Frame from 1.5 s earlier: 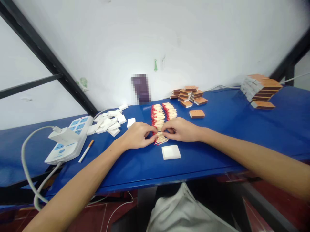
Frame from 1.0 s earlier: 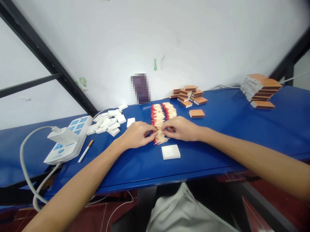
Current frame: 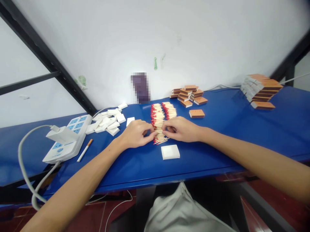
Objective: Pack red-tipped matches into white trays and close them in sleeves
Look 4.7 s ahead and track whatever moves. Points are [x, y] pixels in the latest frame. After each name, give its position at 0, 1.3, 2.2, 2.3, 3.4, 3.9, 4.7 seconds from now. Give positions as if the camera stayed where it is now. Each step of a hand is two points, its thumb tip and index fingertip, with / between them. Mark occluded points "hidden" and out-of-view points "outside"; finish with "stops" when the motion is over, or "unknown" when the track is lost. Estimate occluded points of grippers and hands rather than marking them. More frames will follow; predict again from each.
small bunch of red-tipped matches: [160, 139] [160, 142] [162, 144] [162, 145] [160, 145] [162, 145] [163, 144]
left hand: [156, 133]/[152, 136] [158, 140]/[146, 141] [155, 143]/[142, 139] [155, 145]/[142, 139] [155, 151]/[141, 142] [159, 151]/[142, 142] [159, 146]/[142, 141]
right hand: [165, 133]/[166, 134] [171, 143]/[173, 145] [173, 145]/[173, 147] [173, 145]/[173, 146] [169, 147]/[168, 146] [172, 147]/[168, 146] [172, 138]/[171, 139]

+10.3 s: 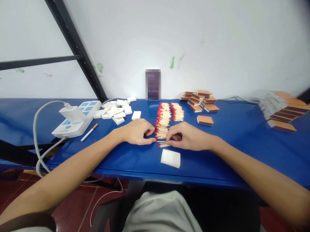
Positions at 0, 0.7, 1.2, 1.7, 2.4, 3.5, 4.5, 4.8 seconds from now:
left hand: [155, 141]/[145, 137] [156, 141]/[145, 137] [157, 141]/[146, 137] [158, 141]/[146, 137] [157, 141]/[145, 137] [153, 134]/[148, 138] [157, 135]/[146, 137] [155, 136]/[145, 137]
right hand: [170, 144]/[169, 146] [171, 136]/[180, 137] [169, 137]/[180, 138] [169, 138]/[180, 138] [169, 139]/[180, 138] [165, 137]/[167, 138] [169, 136]/[168, 139] [168, 138]/[168, 139]

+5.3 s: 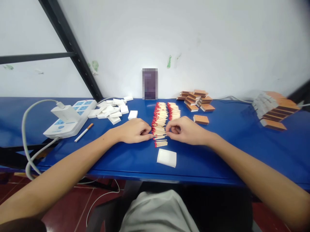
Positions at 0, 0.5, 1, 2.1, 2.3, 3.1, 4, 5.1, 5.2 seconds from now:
left hand: [153, 137]/[141, 137] [155, 138]/[141, 136] [155, 138]/[141, 136] [157, 140]/[141, 137] [157, 140]/[141, 136] [156, 146]/[141, 135] outside [139, 216]/[159, 215] [155, 141]/[158, 143]
right hand: [169, 135]/[169, 136] [170, 135]/[170, 137] [169, 136]/[169, 138] [168, 136]/[168, 137] [168, 135]/[168, 137] [168, 137]/[167, 139] [163, 146]/[164, 140] stops

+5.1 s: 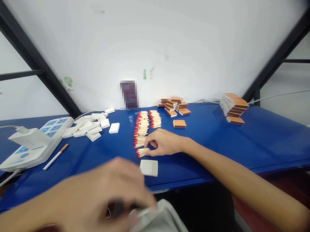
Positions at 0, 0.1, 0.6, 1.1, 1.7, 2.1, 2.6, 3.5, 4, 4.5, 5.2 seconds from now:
white matchbox tray: [149, 168] [149, 168] [150, 168] [143, 166] stops
left hand: outside [135, 154]/[140, 156] [143, 178]/[145, 163] [137, 153]/[138, 150] [138, 150]/[144, 149] [134, 150]/[144, 158] [135, 148]/[143, 149] [141, 152]/[141, 151] stops
right hand: [147, 156]/[148, 152] [147, 155]/[148, 151] [148, 153]/[148, 150] [145, 153]/[148, 151] [144, 153]/[145, 151] [146, 152]/[147, 151] [144, 152]/[147, 151] [153, 147]/[150, 149] [151, 150]/[149, 150] [147, 152]/[146, 151] [147, 152]/[146, 152]

